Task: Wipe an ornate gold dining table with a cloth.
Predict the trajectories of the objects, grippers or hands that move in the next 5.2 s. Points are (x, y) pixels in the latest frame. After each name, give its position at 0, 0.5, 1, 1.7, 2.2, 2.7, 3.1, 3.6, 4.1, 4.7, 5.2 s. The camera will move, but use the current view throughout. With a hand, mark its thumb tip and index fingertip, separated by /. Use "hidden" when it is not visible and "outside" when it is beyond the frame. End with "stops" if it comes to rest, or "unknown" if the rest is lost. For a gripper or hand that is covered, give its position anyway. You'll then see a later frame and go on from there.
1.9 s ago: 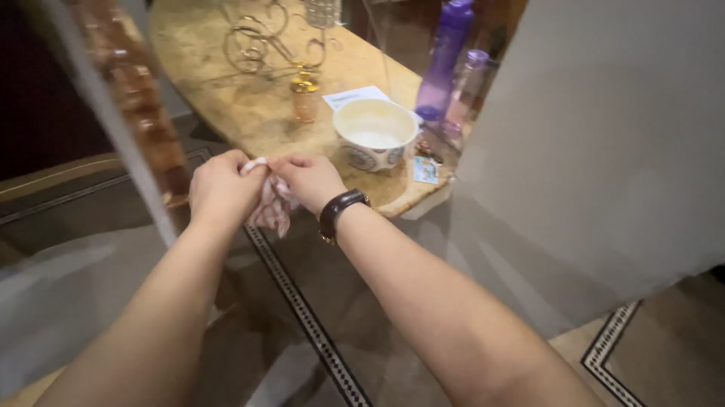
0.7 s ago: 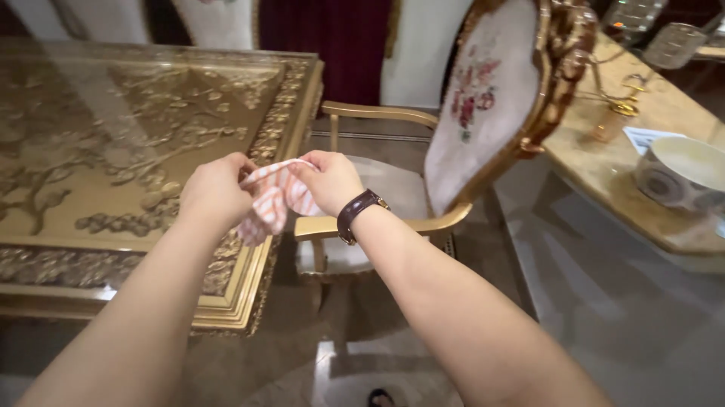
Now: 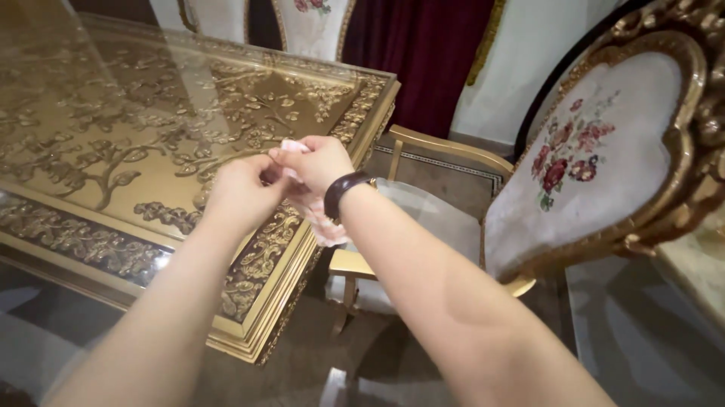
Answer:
orange and white striped cloth: (314, 207) (262, 206) (224, 196) (227, 196) (233, 197) (186, 202) (193, 211) (191, 183) (136, 226) (136, 255) (73, 242)
left hand: (288, 177)/(278, 179) (245, 177)/(240, 166) (155, 191)/(171, 185) (198, 217)/(206, 200) (181, 233)/(160, 215) (148, 242)/(119, 231) (151, 231)/(125, 226) (150, 224)/(124, 212) (113, 244)/(84, 234) (91, 256)/(60, 250) (58, 244)/(25, 235)
right hand: (273, 152)/(281, 157) (279, 143)/(273, 142) (274, 146)/(269, 145) (253, 181)/(247, 182) (187, 197)/(215, 179) (155, 218)/(158, 193) (169, 233)/(161, 214) (162, 196)/(169, 173) (115, 245)/(102, 219) (119, 282)/(97, 260) (61, 256)/(36, 245)

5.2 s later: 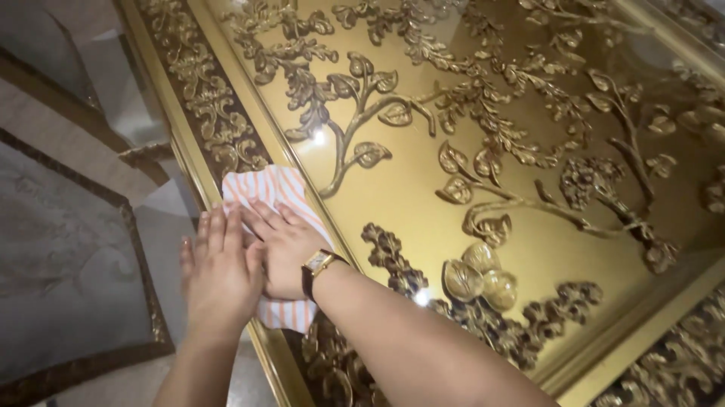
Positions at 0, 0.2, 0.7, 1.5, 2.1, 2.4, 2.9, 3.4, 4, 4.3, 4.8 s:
orange and white striped cloth: (275, 243) (271, 201) (341, 163) (345, 275) (459, 334) (442, 386) outside outside outside (486, 391) (453, 304)
left hand: (259, 246)/(231, 207) (255, 221)/(227, 187) (291, 206)/(269, 174) (307, 280)/(287, 236) (411, 342)/(383, 297) (400, 400)/(371, 354) outside outside outside/(454, 382) (447, 371)/(427, 317) (425, 300)/(404, 256)
right hand: (254, 267)/(237, 224) (255, 225)/(236, 181) (312, 165)/(318, 130) (311, 285)/(312, 231) (422, 347)/(429, 286) outside/(412, 339) outside outside/(522, 402) outside/(528, 369) outside/(455, 336) (429, 312)/(421, 259)

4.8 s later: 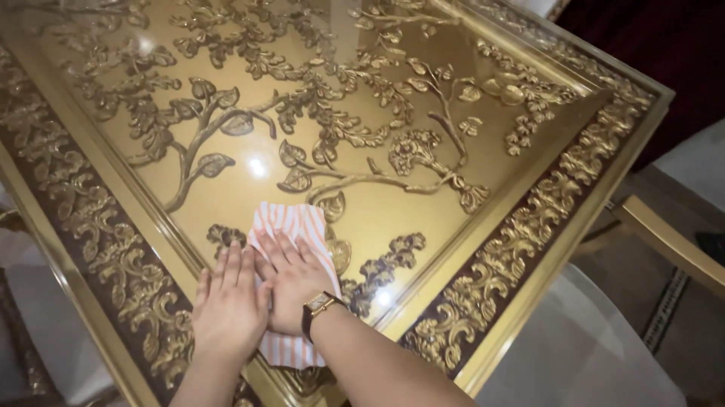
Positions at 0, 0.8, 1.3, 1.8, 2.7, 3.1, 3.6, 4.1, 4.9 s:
orange and white striped cloth: (292, 280) (296, 142) (327, 96) (328, 87) (376, 73) (378, 103) (381, 153) (442, 159) (377, 242)
left hand: (268, 283)/(245, 249) (275, 157)/(259, 133) (304, 111)/(284, 87) (302, 107)/(282, 84) (298, 107)/(284, 83) (348, 108)/(336, 82) (344, 160)/(333, 132) (376, 180)/(365, 152) (344, 217)/(332, 183)
right hand: (266, 291)/(257, 247) (273, 155)/(265, 117) (298, 99)/(304, 69) (303, 77)/(318, 55) (352, 67)/(364, 44) (352, 95)/(364, 72) (356, 161)/(354, 127) (411, 160)/(425, 128) (339, 267)/(347, 216)

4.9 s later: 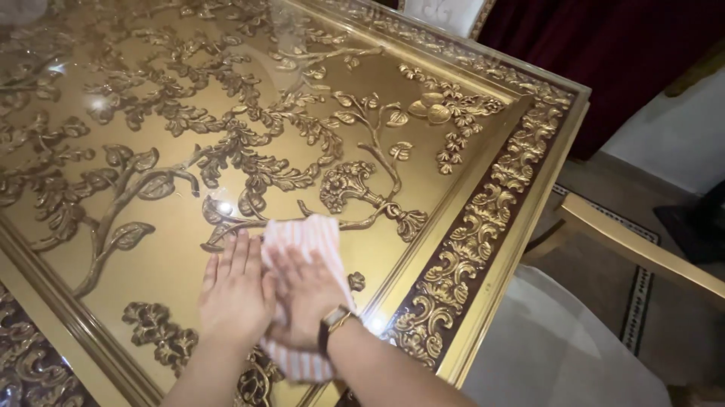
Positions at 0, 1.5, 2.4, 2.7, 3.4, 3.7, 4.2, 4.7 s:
orange and white striped cloth: (306, 294) (383, 132) (445, 69) (473, 67) (510, 82) (451, 69) (424, 72) (467, 80)
left hand: (267, 273)/(250, 238) (357, 142)/(348, 121) (426, 77)/(417, 56) (428, 76)/(422, 56) (433, 74)/(425, 56) (425, 62)/(416, 45) (420, 61)/(412, 47) (433, 77)/(430, 56)
right hand: (263, 331)/(272, 271) (363, 135)/(361, 106) (426, 65)/(437, 44) (453, 58)/(471, 42) (490, 66)/(521, 57) (428, 57)/(455, 43) (406, 73)/(406, 50) (447, 71)/(464, 53)

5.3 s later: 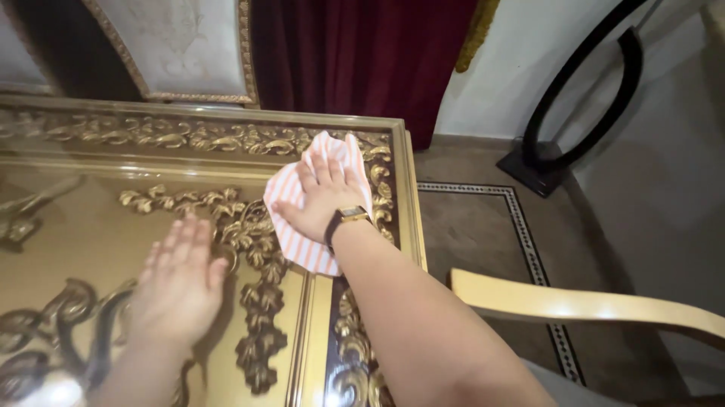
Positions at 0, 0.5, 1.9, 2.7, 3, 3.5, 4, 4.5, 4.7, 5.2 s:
orange and white striped cloth: (318, 201) (306, 311) outside hidden hidden hidden hidden hidden hidden hidden
left hand: (221, 255)/(201, 217) (238, 373)/(208, 325) outside unknown
right hand: (276, 204)/(303, 160) (248, 341)/(273, 261) outside unknown

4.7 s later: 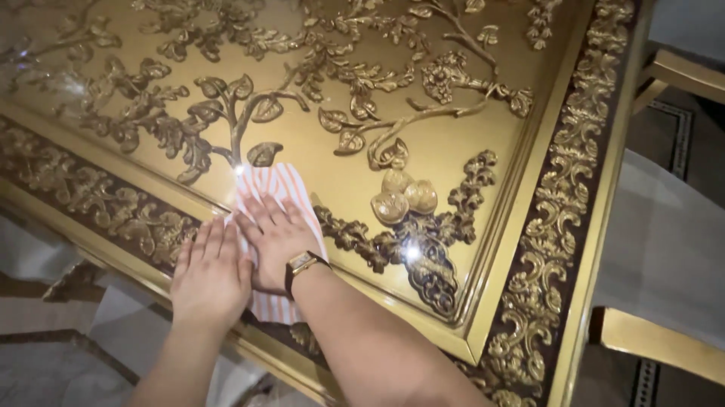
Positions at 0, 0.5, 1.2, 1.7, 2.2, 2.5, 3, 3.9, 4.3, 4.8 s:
orange and white striped cloth: (278, 240) (304, 193) (397, 157) (372, 127) (340, 83) (327, 48) (285, 20) (247, 2) outside outside
left hand: (246, 260)/(229, 226) (278, 207)/(262, 179) (361, 164)/(353, 133) (341, 123)/(338, 96) (314, 68)/(314, 45) (298, 41)/(297, 20) (253, 15)/outside outside outside outside
right hand: (246, 261)/(240, 213) (279, 209)/(272, 164) (366, 164)/(380, 121) (341, 123)/(358, 90) (313, 78)/(329, 48) (301, 42)/(319, 16) (256, 15)/outside (229, 2)/outside outside outside

